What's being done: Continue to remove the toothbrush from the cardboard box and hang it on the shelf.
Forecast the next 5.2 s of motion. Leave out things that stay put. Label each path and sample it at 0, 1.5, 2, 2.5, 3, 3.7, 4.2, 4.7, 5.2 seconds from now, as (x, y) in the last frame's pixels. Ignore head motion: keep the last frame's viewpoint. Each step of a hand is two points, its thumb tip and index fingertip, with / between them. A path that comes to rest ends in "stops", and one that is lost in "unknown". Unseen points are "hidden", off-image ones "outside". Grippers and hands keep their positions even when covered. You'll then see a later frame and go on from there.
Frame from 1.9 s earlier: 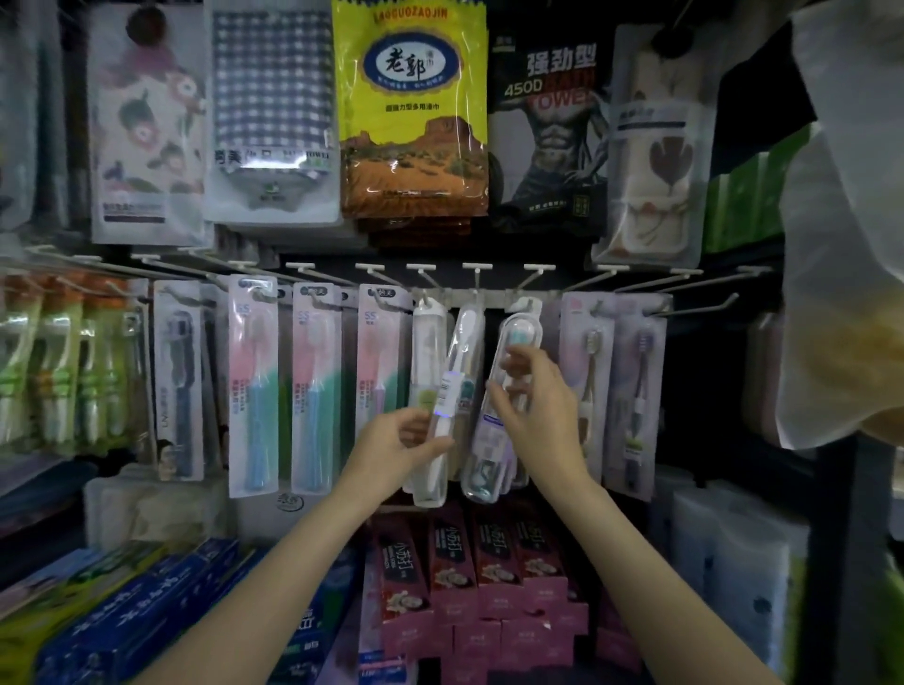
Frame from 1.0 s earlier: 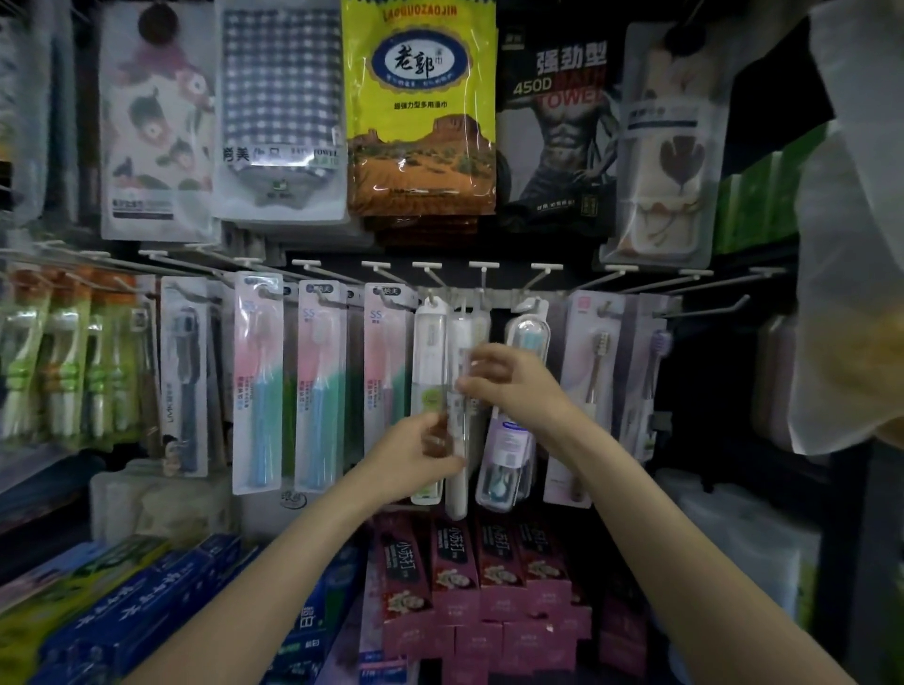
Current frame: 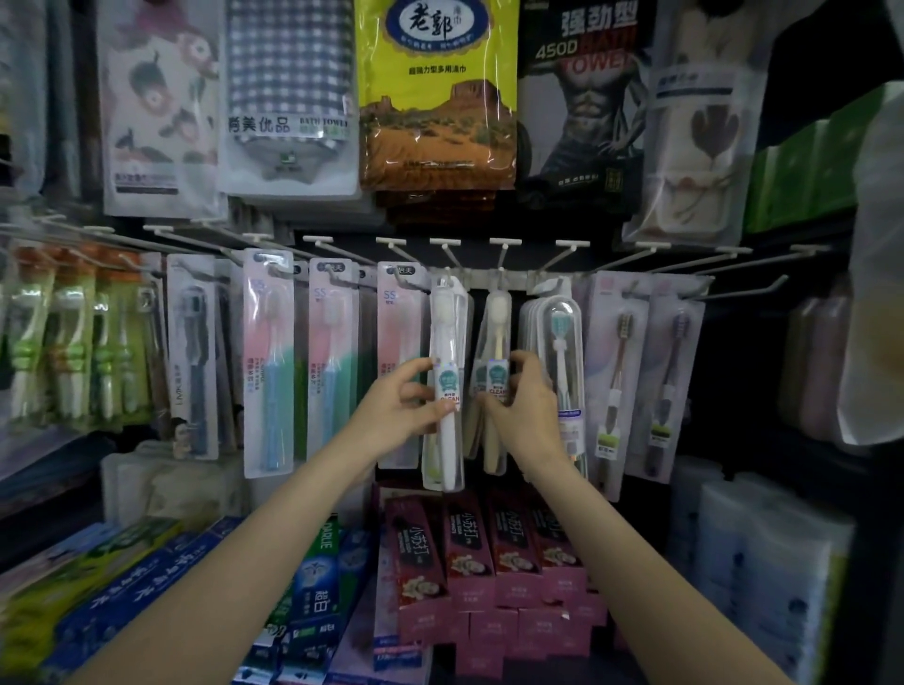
white toothbrush in clear case: (448, 386) (480, 381) (447, 362) (455, 368) (465, 374) (444, 372) stops
beige toothbrush in clear case: (496, 379) hidden (495, 377) (494, 378) (440, 408) hidden hidden (419, 386) (424, 378)
second white toothbrush in clear case: hidden hidden hidden hidden hidden (492, 359) (477, 372) (532, 366) (523, 363)
left hand: (454, 402)/(443, 356) (493, 385)/(476, 330) (455, 377)/(450, 329) (462, 380)/(456, 337) (471, 389)/(473, 367) (449, 385)/(442, 347) (444, 386)/(440, 346) (452, 387)/(449, 350) (451, 385)/(450, 349)
right hand: (476, 391)/(506, 349) (487, 423)/(492, 364) (494, 396)/(513, 363) (471, 417)/(493, 383) (456, 440)/(456, 386) (487, 401)/(520, 361) (463, 400)/(485, 365) (542, 395)/(542, 343) (537, 398)/(532, 338)

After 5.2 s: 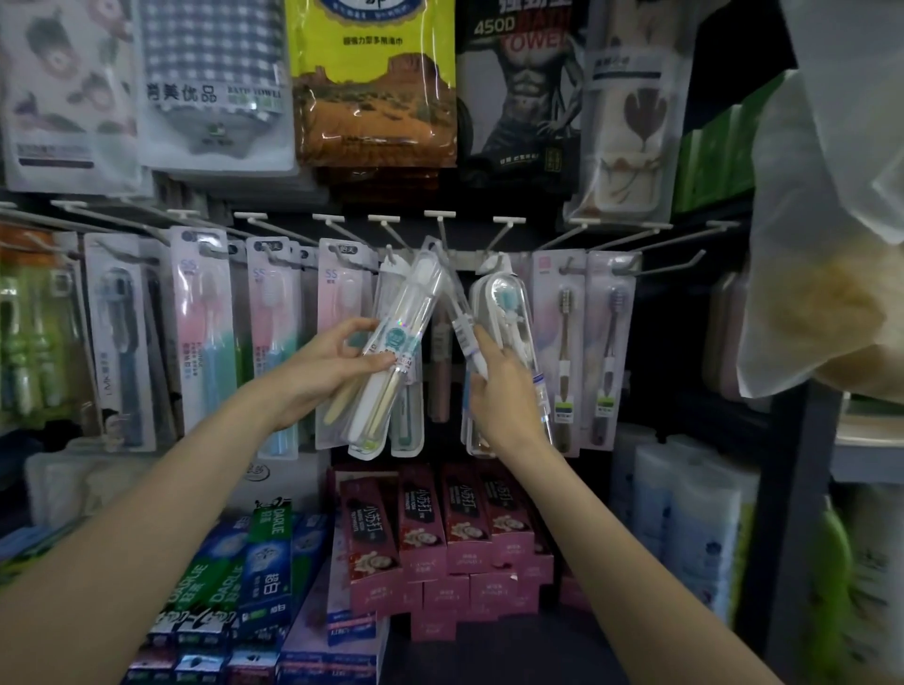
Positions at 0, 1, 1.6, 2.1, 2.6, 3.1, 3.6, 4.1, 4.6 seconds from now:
second white toothbrush in clear case: (468, 339) (462, 339) (457, 336) (423, 352) (442, 344) (455, 340) (447, 342) stops
right hand: (481, 372)/(475, 314) (472, 381)/(472, 323) (471, 389)/(469, 326) (434, 401)/(454, 355) (424, 393)/(449, 349) (454, 352)/(464, 333) (448, 364)/(465, 344) (459, 374)/(445, 370) (454, 396)/(460, 349)

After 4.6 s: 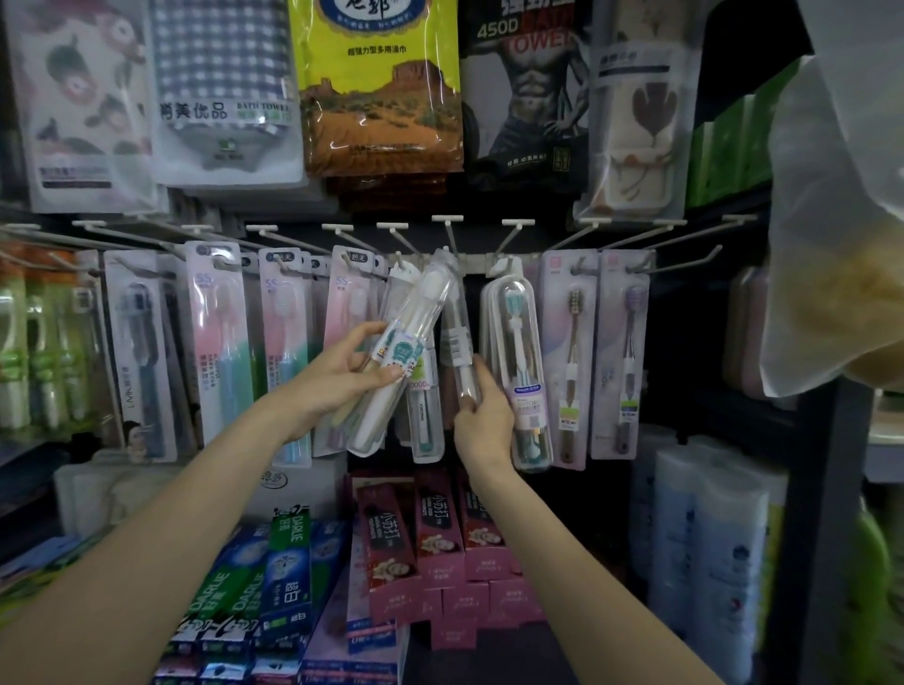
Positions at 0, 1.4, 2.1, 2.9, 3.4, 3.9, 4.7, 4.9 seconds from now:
white toothbrush in clear case: (401, 357) (407, 358) (402, 356) (401, 357) (406, 363) (399, 356) (434, 371) (471, 413)
beige toothbrush in clear case: hidden (386, 363) (383, 359) (379, 355) (384, 367) (396, 367) (416, 367) (445, 359)
left hand: (402, 374)/(398, 328) (408, 378)/(406, 330) (403, 378)/(401, 330) (402, 378)/(399, 326) (408, 384)/(405, 334) (401, 375)/(395, 322) (443, 387)/(434, 339) (477, 408)/(440, 334)
right hand: (468, 401)/(473, 353) (468, 377)/(476, 316) (464, 363)/(472, 319) (456, 368)/(468, 341) (476, 371)/(470, 348) (475, 360)/(478, 308) (442, 335)/(470, 321) (438, 350)/(477, 321)

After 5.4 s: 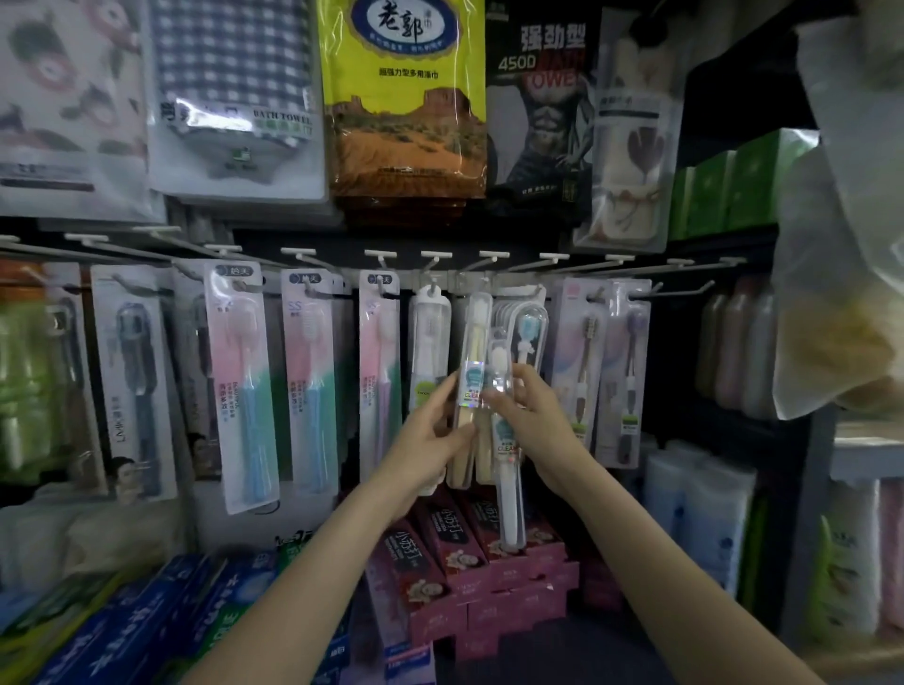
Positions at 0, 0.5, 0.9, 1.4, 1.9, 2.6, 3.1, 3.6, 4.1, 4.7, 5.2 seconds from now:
white toothbrush in clear case: (506, 445) (511, 429) (524, 442) (528, 446) (520, 471) (464, 472) (424, 484) (397, 427) (400, 426) (414, 426) (417, 440)
beige toothbrush in clear case: (470, 388) (456, 383) (454, 382) (458, 379) (418, 416) (396, 455) (376, 423) (357, 386) (360, 387) (370, 388) (366, 410)
second beige toothbrush in clear case: hidden (473, 401) (483, 392) (493, 391) (467, 431) (417, 498) (394, 473) (371, 425) (373, 425) (387, 428) (391, 450)
second white toothbrush in clear case: hidden hidden hidden hidden hidden hidden (476, 376) (464, 363) (460, 372) (533, 383) (495, 442)
left hand: (479, 423)/(469, 360) (466, 411)/(462, 360) (459, 402)/(463, 370) (459, 391)/(468, 370) (426, 420)/(440, 410) (428, 447)/(421, 426) (432, 448)/(407, 390) (402, 415)/(372, 362) (405, 417)/(375, 364) (420, 417)/(381, 364) (422, 429)/(380, 381)
right hand: (479, 385)/(484, 365) (489, 372)/(497, 367) (479, 382)/(489, 369) (489, 393)/(495, 371) (462, 426)/(463, 398) (447, 389)/(433, 393) (410, 380)/(390, 381) (458, 361)/(486, 346) (459, 375)/(472, 363) (526, 364)/(532, 350) (482, 413)/(458, 403)

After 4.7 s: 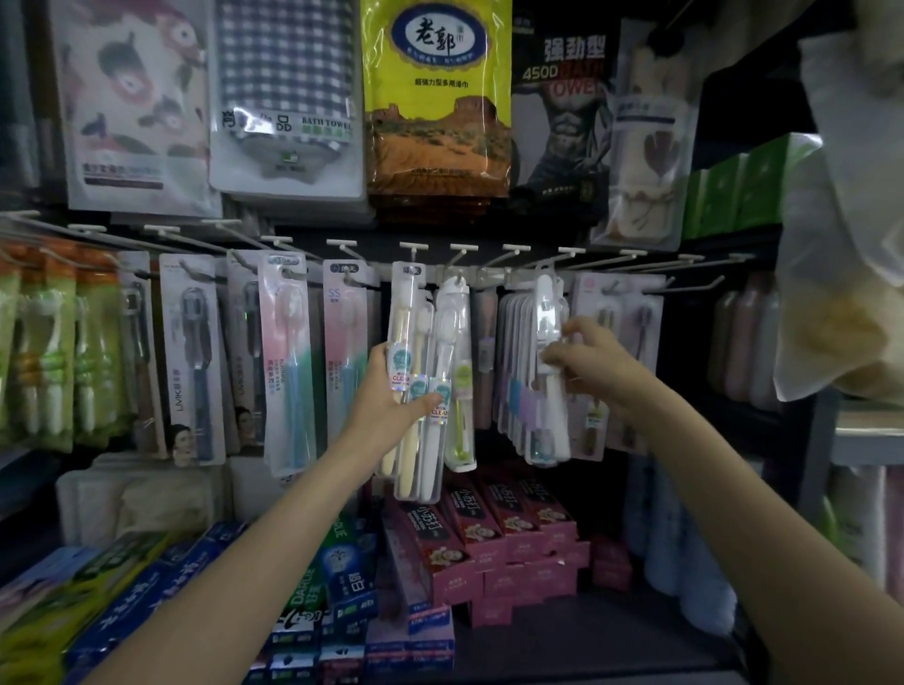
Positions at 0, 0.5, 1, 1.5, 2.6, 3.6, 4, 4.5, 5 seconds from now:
white toothbrush in clear case: (439, 403) (442, 415) (432, 436) hidden hidden hidden hidden hidden hidden
beige toothbrush in clear case: (400, 367) (397, 386) (394, 396) (393, 381) (404, 377) (388, 386) stops
second beige toothbrush in clear case: (415, 403) (419, 422) hidden hidden hidden hidden hidden hidden hidden
second white toothbrush in clear case: (549, 364) (515, 413) (467, 438) (436, 427) (439, 421) (426, 427) (429, 431) (420, 429) (423, 426)
pink toothbrush in clear case: (486, 353) (486, 353) (486, 353) (486, 353) (543, 359) (529, 384) (501, 357) (492, 360) (513, 392)
left hand: (445, 394)/(409, 347) (447, 404)/(409, 361) (446, 383)/(411, 359) (441, 387)/(412, 352) (454, 387)/(408, 333) (438, 389)/(398, 346) (441, 398)/(403, 352) (430, 394)/(384, 341) (432, 393)/(400, 352)
right hand: (543, 349)/(549, 336) (502, 391)/(480, 381) (430, 409)/(443, 358) (505, 344)/(501, 338) (533, 307)/(527, 308) (505, 348)/(516, 329) (486, 325)/(504, 309) (483, 326)/(501, 313) (501, 362)/(518, 349)

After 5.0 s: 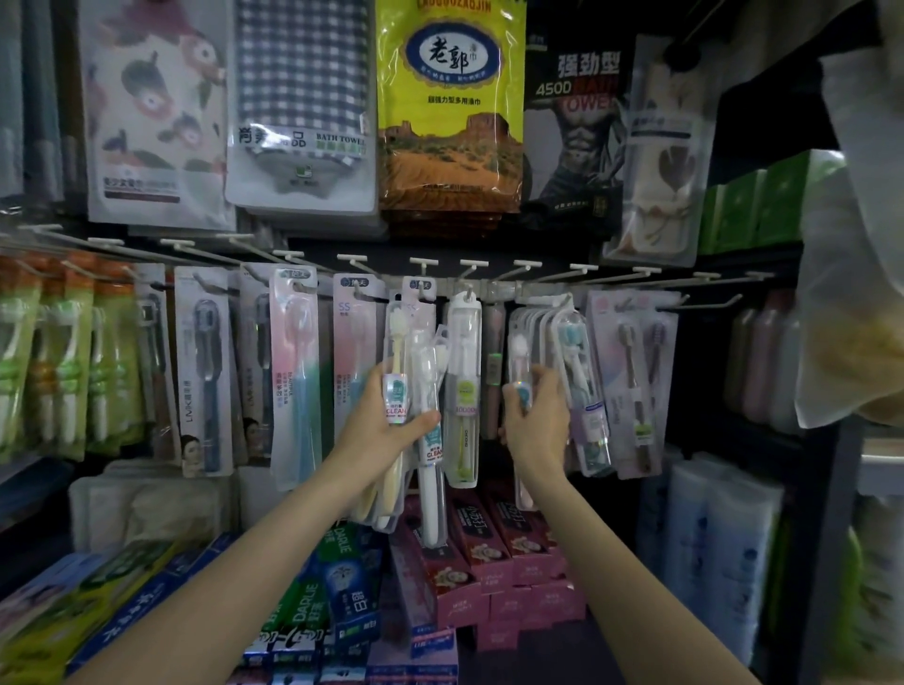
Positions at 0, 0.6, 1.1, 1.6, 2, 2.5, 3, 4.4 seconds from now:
beige toothbrush in clear case: (395, 403) (398, 391) (389, 384) (383, 381) (392, 389) (407, 385) (412, 387) (414, 383)
second white toothbrush in clear case: (429, 445) (452, 425) (434, 426) (419, 429) (430, 431) (443, 430) stops
pink toothbrush in clear case: (523, 410) (472, 438) (438, 472) (404, 468) (417, 475) (430, 474) hidden hidden
second pink toothbrush in clear case: (493, 370) (493, 370) (493, 370) (482, 370) (494, 373) (480, 377) (535, 379) (498, 363)
left hand: (439, 411)/(408, 368) (447, 390)/(443, 380) (435, 386)/(425, 377) (424, 395)/(410, 376) (434, 397)/(411, 382) (449, 398)/(431, 379) (457, 397)/(442, 372) (455, 395)/(437, 374)
right hand: (511, 379)/(528, 365) (455, 400)/(463, 387) (503, 359)/(502, 342) (490, 363)/(499, 358) (506, 360)/(512, 353) (495, 374)/(494, 366) (546, 376)/(536, 363) (490, 395)/(503, 362)

